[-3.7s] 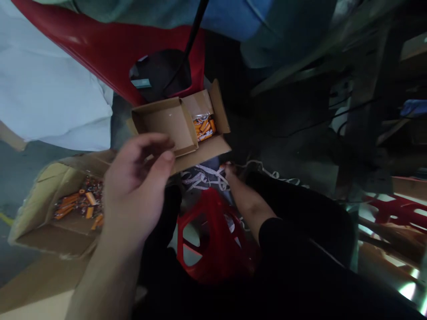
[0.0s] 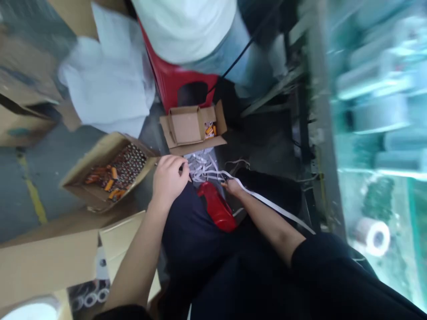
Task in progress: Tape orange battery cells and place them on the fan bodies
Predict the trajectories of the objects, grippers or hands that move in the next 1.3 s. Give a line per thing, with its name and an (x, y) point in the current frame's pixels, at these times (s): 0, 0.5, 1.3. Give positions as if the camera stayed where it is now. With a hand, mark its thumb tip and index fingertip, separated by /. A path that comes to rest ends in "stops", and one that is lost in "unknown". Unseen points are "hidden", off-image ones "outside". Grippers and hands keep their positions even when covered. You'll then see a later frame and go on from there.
orange battery cell: hidden (290, 261) outside
left hand: (182, 164)/(186, 167) (296, 279)/(274, 237) outside/(310, 318)
right hand: (218, 178)/(220, 175) (294, 274)/(298, 270) outside/(360, 319)

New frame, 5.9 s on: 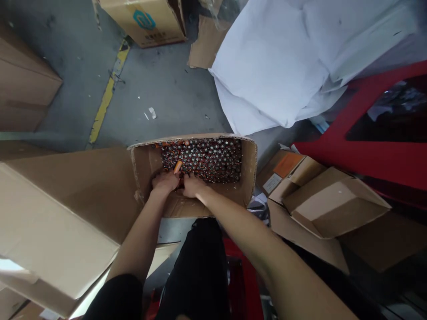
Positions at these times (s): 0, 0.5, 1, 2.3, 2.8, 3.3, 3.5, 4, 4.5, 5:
handful of orange battery cells: (178, 172) (179, 171) (188, 174) (192, 182) (193, 184) (202, 181) (216, 196) (361, 240) (314, 196) (324, 202)
left hand: (178, 174)/(174, 175) (180, 170)/(179, 176) (193, 170)/(194, 182) (194, 181)/(191, 187) (195, 177)/(196, 187) (200, 195)/(206, 193) (230, 217)/(231, 197) (341, 272)/(336, 244) (184, 149)/(164, 134) (194, 147)/(185, 142)
right hand: (180, 193)/(184, 179) (179, 191)/(181, 178) (186, 198)/(193, 181) (193, 193)/(194, 186) (193, 182)/(189, 183) (190, 188)/(193, 179) (229, 196)/(220, 182) (383, 235)/(354, 222) (322, 197)/(330, 190) (197, 174)/(192, 169)

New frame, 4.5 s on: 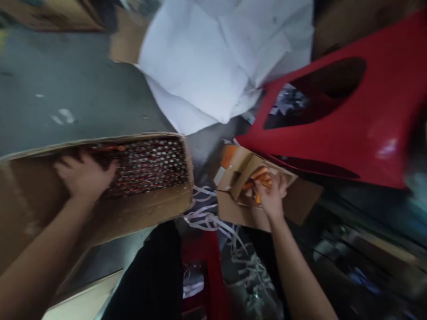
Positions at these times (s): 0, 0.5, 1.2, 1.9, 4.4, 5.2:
handful of orange battery cells: hidden hidden (142, 167) (145, 169) (146, 163) (288, 210)
left hand: (119, 156)/(90, 142) (138, 154)/(127, 149) (139, 171)/(141, 165) (142, 171)/(145, 168) (148, 165)/(152, 156) (279, 218)/(289, 203)
right hand: (260, 181)/(267, 174) (136, 182)/(132, 178) (161, 153)/(166, 145) (164, 158)/(165, 150) (160, 155)/(151, 156) (283, 220)/(294, 218)

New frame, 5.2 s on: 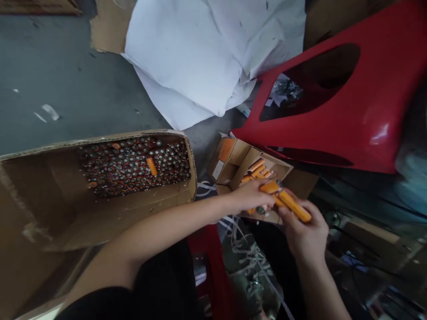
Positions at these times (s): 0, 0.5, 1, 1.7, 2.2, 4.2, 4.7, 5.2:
handful of orange battery cells: (279, 197) (251, 180) stops
handful of orange battery cells: hidden hidden hidden (154, 161) (159, 162) (181, 162) (177, 162) (163, 156)
left hand: (272, 205)/(280, 191) (175, 166)/(176, 169) (157, 173)/(155, 163) (153, 164)/(151, 157) (152, 164)/(154, 156) unknown
right hand: (275, 206)/(284, 204) (256, 180)/(254, 172) (155, 158)/(150, 149) (175, 168)/(162, 150) (172, 164)/(158, 148) (151, 156)/(162, 149) (155, 163)/(161, 154) (161, 166)/(158, 158)

